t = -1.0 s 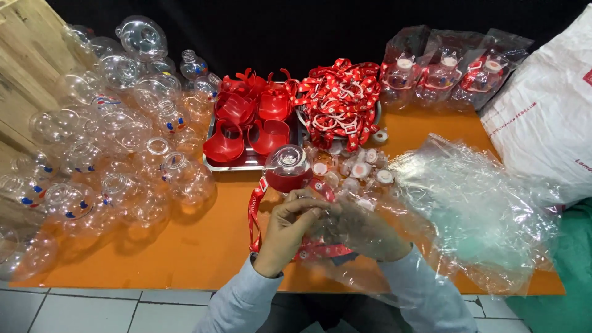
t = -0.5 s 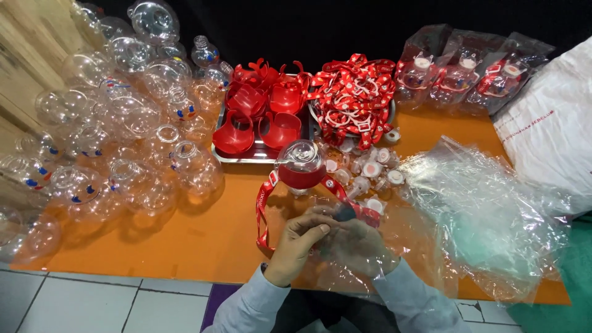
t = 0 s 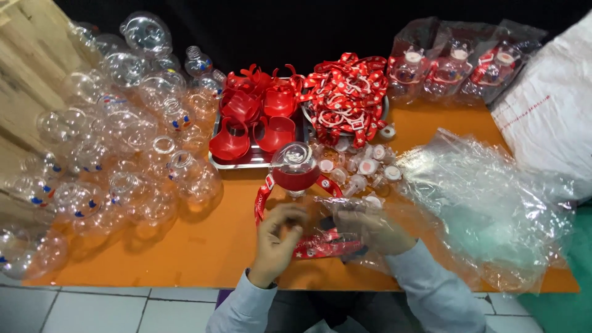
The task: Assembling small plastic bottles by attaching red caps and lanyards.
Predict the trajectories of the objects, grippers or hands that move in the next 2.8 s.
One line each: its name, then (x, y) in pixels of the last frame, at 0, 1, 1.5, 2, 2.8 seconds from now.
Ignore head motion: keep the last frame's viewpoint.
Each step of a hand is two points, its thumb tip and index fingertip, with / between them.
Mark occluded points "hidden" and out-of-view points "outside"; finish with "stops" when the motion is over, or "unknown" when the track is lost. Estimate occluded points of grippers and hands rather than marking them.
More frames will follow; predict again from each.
clear plastic bag: (375, 236) (352, 244) (354, 245) (353, 246) (321, 172)
left hand: (299, 224)/(307, 220) (313, 186)/(271, 141) (319, 190)/(263, 146) (283, 200)/(279, 172) (281, 156)/(286, 164)
right hand: (339, 215)/(335, 214) (320, 202)/(315, 155) (324, 196)/(316, 155) (333, 197)/(327, 178) (306, 146)/(305, 134)

